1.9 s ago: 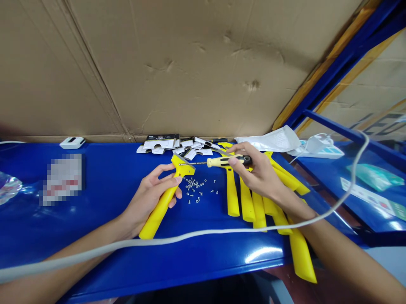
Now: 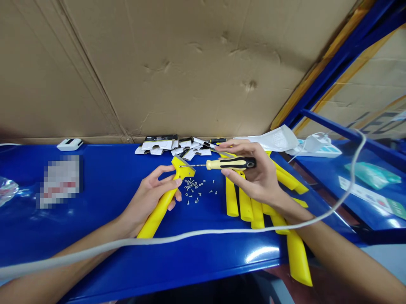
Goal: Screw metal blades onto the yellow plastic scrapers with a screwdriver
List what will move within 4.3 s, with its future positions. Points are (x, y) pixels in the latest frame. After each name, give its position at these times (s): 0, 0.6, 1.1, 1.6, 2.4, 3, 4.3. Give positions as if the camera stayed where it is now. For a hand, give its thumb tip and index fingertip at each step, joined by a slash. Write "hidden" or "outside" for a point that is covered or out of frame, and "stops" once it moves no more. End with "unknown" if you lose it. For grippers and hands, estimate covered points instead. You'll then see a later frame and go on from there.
right hand: (223, 172)/(231, 154) (222, 168)/(229, 155) (219, 168)/(223, 160) (220, 170)/(227, 157) (216, 173)/(221, 161) (217, 176)/(221, 161) (215, 174)/(216, 169)

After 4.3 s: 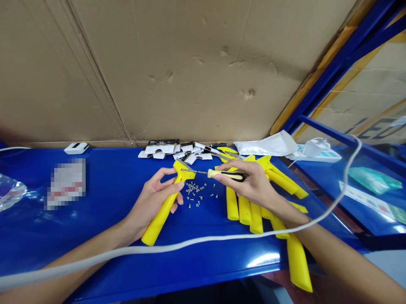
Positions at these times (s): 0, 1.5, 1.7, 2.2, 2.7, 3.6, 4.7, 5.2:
yellow and black screwdriver: (219, 175) (222, 185) (223, 186) (216, 140) (214, 140) (209, 165) (231, 149) (242, 144)
yellow plastic scraper: (165, 208) (165, 190) (164, 185) (149, 173) (154, 181) (165, 191) (159, 168) (215, 96)
black and white cardboard blade sleeve: hidden hidden hidden hidden (198, 155) (194, 173) (207, 148) (206, 157)
left hand: (190, 185)/(181, 174) (180, 184)/(174, 177) (176, 185)/(175, 175) (158, 157)/(148, 146) (163, 162)/(158, 153) (178, 170)/(176, 167) (160, 146)/(160, 137) (223, 75)/(214, 54)
right hand: (216, 178)/(217, 173) (219, 177)/(224, 192) (220, 177)/(215, 197) (211, 149)/(217, 149) (208, 155)/(212, 149) (207, 170)/(203, 167) (223, 146)/(225, 149) (221, 143)/(229, 148)

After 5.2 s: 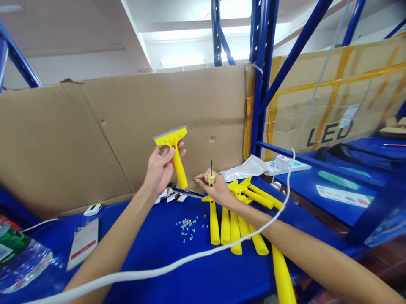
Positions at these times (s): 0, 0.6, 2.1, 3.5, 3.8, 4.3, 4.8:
yellow and black screwdriver: (211, 177) (213, 172) (205, 179) (201, 186) (205, 179) (215, 161) (234, 152)
yellow plastic scraper: (177, 158) (190, 173) (191, 181) (195, 180) (194, 181) (209, 170) (224, 159)
black and white cardboard blade sleeve: (188, 193) (192, 184) (182, 158) (182, 167) (179, 164) (188, 161) (208, 145)
left hand: (177, 149)/(171, 141) (192, 164)/(194, 156) (181, 162)/(180, 150) (180, 161)/(184, 158) (179, 160)/(179, 154) (185, 160)/(183, 155) (195, 160)/(195, 157)
right hand: (196, 180)/(204, 182) (198, 178)/(208, 178) (192, 187)/(202, 186) (193, 187)/(188, 171) (191, 182)/(195, 173) (206, 167)/(195, 156) (218, 156)/(215, 141)

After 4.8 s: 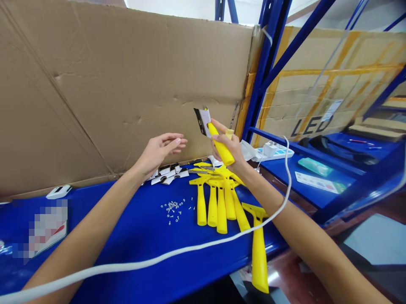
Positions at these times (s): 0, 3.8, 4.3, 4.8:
yellow and black screwdriver: (229, 134) (189, 148) (196, 164) (192, 166)
yellow plastic scraper: (217, 141) hidden (83, 252) (83, 252)
black and white cardboard blade sleeve: (203, 122) (105, 220) stops
yellow plastic scraper: (259, 246) (164, 190) (153, 201) (137, 198)
left hand: (185, 139)/(185, 137) (162, 201)/(152, 190) (161, 189)/(163, 185) (142, 185)/(145, 185)
right hand: (212, 137)/(208, 120) (171, 165)/(178, 162) (183, 168)/(185, 167) (188, 170)/(185, 167)

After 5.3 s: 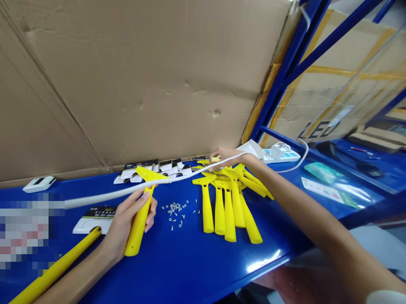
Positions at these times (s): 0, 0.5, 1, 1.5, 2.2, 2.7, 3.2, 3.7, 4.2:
yellow and black screwdriver: (214, 159) (212, 161) (211, 152) (209, 156) (178, 158) (169, 169) (166, 178) (166, 178) (166, 182)
yellow plastic scraper: (141, 213) (142, 213) (142, 212) (142, 213) (137, 224) (133, 223) (142, 239) (137, 245) (136, 248)
metal scraper blade: hidden hidden hidden hidden (173, 171) (161, 184) (163, 190) (162, 189) (157, 195)
yellow plastic clamp plate: hidden hidden hidden hidden (163, 175) (151, 192) (170, 219) (169, 227) (166, 216)
left hand: (154, 192)/(155, 194) (155, 192)/(154, 195) (156, 192)/(153, 198) (155, 192)/(155, 196) (152, 189)/(154, 192) (155, 191)/(152, 190) (171, 212)/(172, 200) (172, 226)/(172, 212) (168, 209)/(171, 203)
right hand: (210, 170)/(214, 166) (213, 171)/(212, 168) (210, 160)/(212, 159) (210, 163)/(208, 159) (162, 168)/(179, 169) (156, 180)/(167, 179) (153, 188)/(164, 188) (156, 191)/(169, 188) (156, 197)/(166, 190)

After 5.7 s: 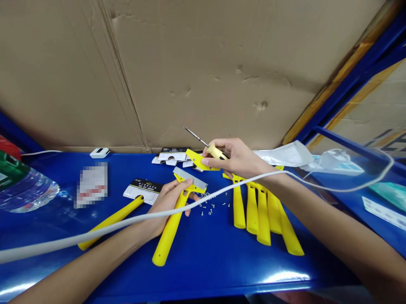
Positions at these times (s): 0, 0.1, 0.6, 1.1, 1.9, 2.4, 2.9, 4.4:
yellow and black screwdriver: (214, 152) (210, 158) (201, 169) (202, 169) (205, 168) (207, 165) (205, 150) (213, 144)
yellow plastic scraper: (173, 222) (172, 222) (174, 223) (181, 227) (183, 224) (184, 222) (184, 207) (173, 197)
metal scraper blade: (191, 178) (191, 179) hidden hidden hidden hidden (181, 162) hidden
yellow plastic clamp plate: (201, 161) (199, 168) (194, 179) (193, 184) (195, 184) (195, 181) (189, 172) (180, 163)
left hand: (197, 178)/(194, 186) (198, 179)/(195, 185) (198, 185)/(200, 185) (200, 186)/(203, 186) (201, 187)/(203, 186) (200, 184)/(201, 180) (199, 178)/(196, 161) (187, 169)/(186, 173)
right hand: (200, 165)/(204, 160) (196, 169)/(200, 165) (191, 181)/(195, 178) (194, 184)/(196, 176) (195, 184)/(201, 177) (196, 182)/(200, 174) (192, 169)/(196, 160) (199, 151)/(206, 152)

